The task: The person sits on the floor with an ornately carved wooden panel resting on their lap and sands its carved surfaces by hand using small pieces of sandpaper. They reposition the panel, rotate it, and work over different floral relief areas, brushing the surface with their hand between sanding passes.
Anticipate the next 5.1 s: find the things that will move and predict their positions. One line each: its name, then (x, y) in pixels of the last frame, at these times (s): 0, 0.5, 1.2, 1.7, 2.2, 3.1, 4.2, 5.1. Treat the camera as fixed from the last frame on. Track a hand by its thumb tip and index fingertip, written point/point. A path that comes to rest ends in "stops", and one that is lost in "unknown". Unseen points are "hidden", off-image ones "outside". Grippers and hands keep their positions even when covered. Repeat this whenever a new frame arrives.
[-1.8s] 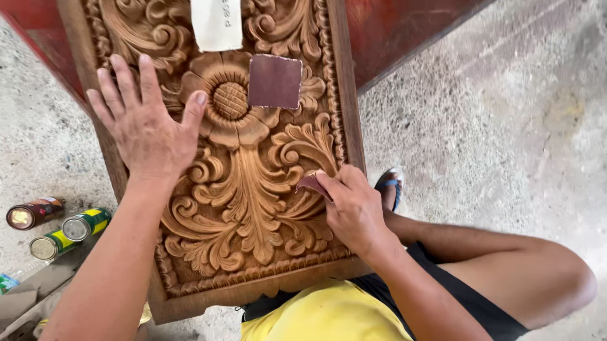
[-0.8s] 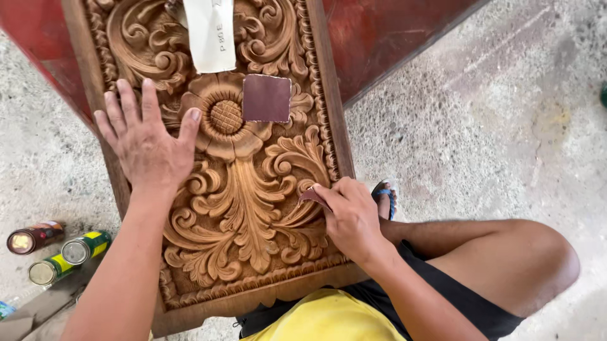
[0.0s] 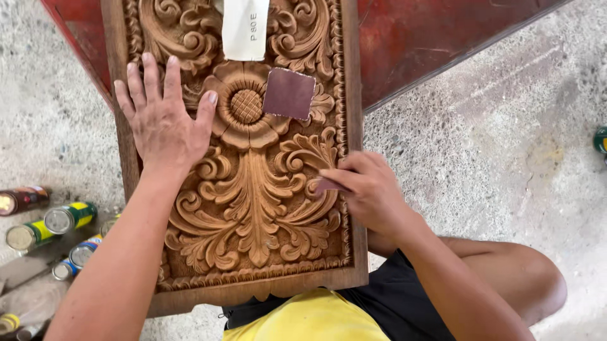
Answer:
small folded maroon sandpaper: (327, 185) (313, 201) (328, 190) (324, 185) (326, 191) (371, 191) (361, 152) (360, 155)
left hand: (212, 95)/(168, 57) (208, 96)/(168, 60) (210, 91)/(168, 53) (209, 92)/(167, 57) (211, 94)/(170, 61) (157, 214)/(126, 186) (201, 117)/(150, 73) (202, 119)/(157, 76)
right hand: (338, 190)/(319, 186) (327, 195)/(307, 188) (343, 181)/(316, 177) (330, 179)/(319, 179) (332, 189)/(325, 181) (362, 189)/(365, 178) (349, 151)/(355, 162) (349, 152)/(362, 161)

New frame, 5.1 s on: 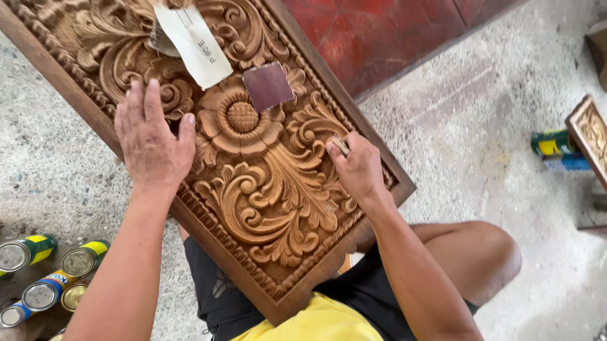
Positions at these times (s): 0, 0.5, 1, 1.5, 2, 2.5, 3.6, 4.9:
small folded maroon sandpaper: (340, 145) (340, 136) (342, 127) (351, 131) (365, 129) (336, 139) (341, 136) (352, 133)
left hand: (192, 114)/(151, 74) (189, 114)/(146, 74) (189, 114)/(150, 77) (190, 113)/(152, 75) (191, 109)/(155, 78) (194, 102)/(160, 70) (194, 105)/(159, 74) (194, 108)/(163, 75)
right hand: (330, 142)/(342, 150) (329, 138)/(339, 147) (332, 140)/(338, 141) (335, 140)/(343, 144) (347, 136)/(349, 134) (331, 146)/(343, 145) (332, 145)/(334, 142) (338, 142)/(343, 141)

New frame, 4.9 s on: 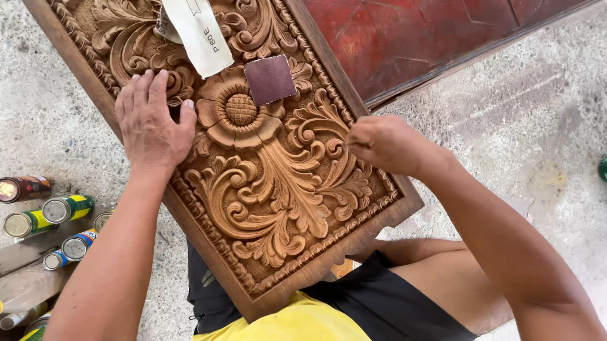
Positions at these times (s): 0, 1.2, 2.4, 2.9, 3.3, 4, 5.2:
carved wooden panel: (244, 127) (239, 117) (236, 116) (211, 107) (210, 103) (210, 110) (213, 110)
small folded maroon sandpaper: (356, 140) (344, 142) (196, 201) (267, 149) (268, 143) (283, 138) (285, 138)
left hand: (191, 99)/(162, 64) (190, 96)/(159, 60) (202, 197)/(201, 191) (280, 160)/(271, 157) (285, 154)/(271, 142) (285, 151)/(276, 149) (291, 151)/(284, 148)
right hand: (339, 149)/(345, 147) (331, 152)/(338, 153) (402, 166)/(390, 171) (323, 142)/(348, 112) (319, 141)/(338, 123) (320, 143)/(333, 131) (322, 142)/(326, 134)

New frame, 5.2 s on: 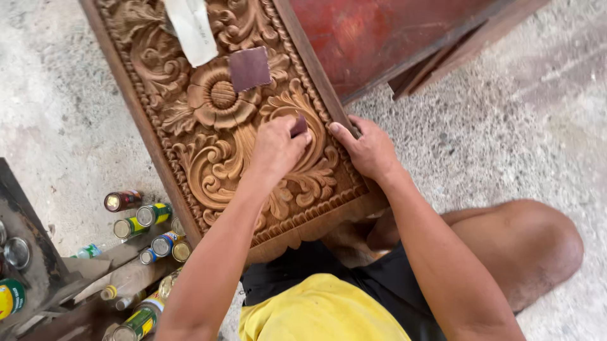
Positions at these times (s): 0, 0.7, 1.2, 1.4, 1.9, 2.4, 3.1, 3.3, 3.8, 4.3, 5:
carved wooden panel: (230, 109) (228, 111) (227, 110) (225, 101) (228, 99) (229, 101) (229, 100) (230, 99) (232, 103) (229, 99) (230, 96)
small folded maroon sandpaper: (299, 126) (293, 134) (298, 126) (294, 125) (297, 133) (282, 143) (314, 152) (317, 147) (307, 147) (306, 151) (302, 147)
left hand: (305, 138)/(300, 136) (302, 131)/(300, 131) (301, 136)/(294, 130) (301, 135)/(294, 133) (301, 138)/(296, 135) (293, 160)/(284, 161) (316, 157)/(311, 153) (314, 158)/(309, 152) (316, 150)/(309, 149) (319, 143)/(312, 142) (319, 141)/(310, 139)
right hand: (333, 124)/(341, 117) (330, 124)/(344, 116) (331, 124)/(342, 125) (330, 126)/(338, 124) (333, 130)/(337, 127) (333, 129)/(338, 131) (331, 127)/(344, 125) (331, 129)/(338, 127) (332, 129)/(340, 130) (341, 121)/(343, 133) (345, 120)/(348, 139)

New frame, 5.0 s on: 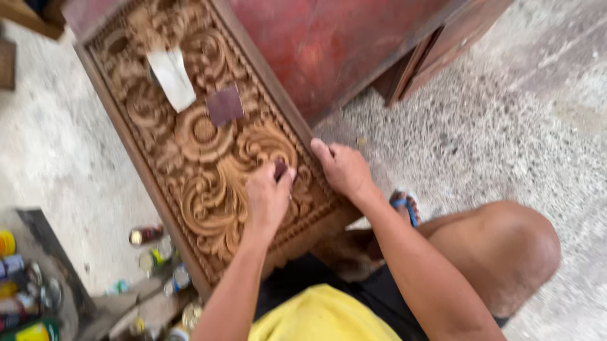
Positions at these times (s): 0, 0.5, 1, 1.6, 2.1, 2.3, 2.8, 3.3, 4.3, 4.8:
small folded maroon sandpaper: (280, 170) (290, 161) (295, 155) (283, 174) (278, 177) (276, 180) (291, 168) (290, 167) (286, 165) (284, 154)
left hand: (294, 162)/(288, 161) (298, 160)/(291, 159) (300, 162)/(293, 159) (294, 175)/(286, 175) (290, 174)/(281, 171) (290, 177)/(283, 176) (297, 169)/(291, 168) (277, 186)/(273, 186) (294, 159)/(287, 159) (297, 149)/(291, 147)

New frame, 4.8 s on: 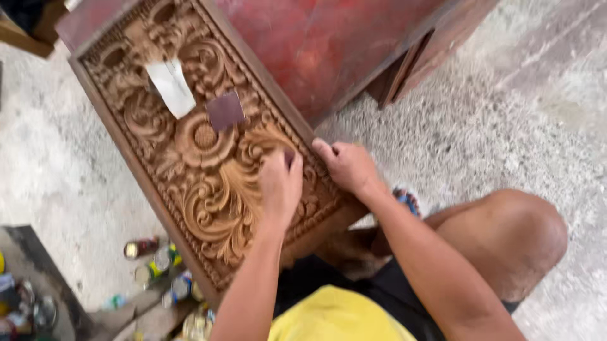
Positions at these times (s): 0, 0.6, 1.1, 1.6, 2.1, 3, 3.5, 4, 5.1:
carved wooden panel: (207, 138) (209, 143) (208, 142) (207, 141) (209, 145) (207, 140) (213, 144) (207, 160) (211, 157)
small folded maroon sandpaper: (288, 157) (296, 170) (290, 179) (291, 167) (292, 164) (275, 174) (171, 259) (244, 212) (263, 195)
left hand: (302, 151)/(295, 150) (296, 168)/(294, 172) (296, 184)/(290, 181) (294, 176)/(286, 171) (296, 174)/(288, 172) (279, 178)/(272, 184) (181, 242)/(181, 248) (256, 214)/(252, 211) (271, 189)/(267, 194)
right hand: (312, 143)/(332, 158) (314, 142)/(331, 160) (313, 142)/(333, 161) (313, 142)/(331, 160) (315, 142)/(329, 158) (317, 143)/(330, 158) (326, 163)/(333, 180) (337, 114)/(335, 119) (261, 121)/(279, 81)

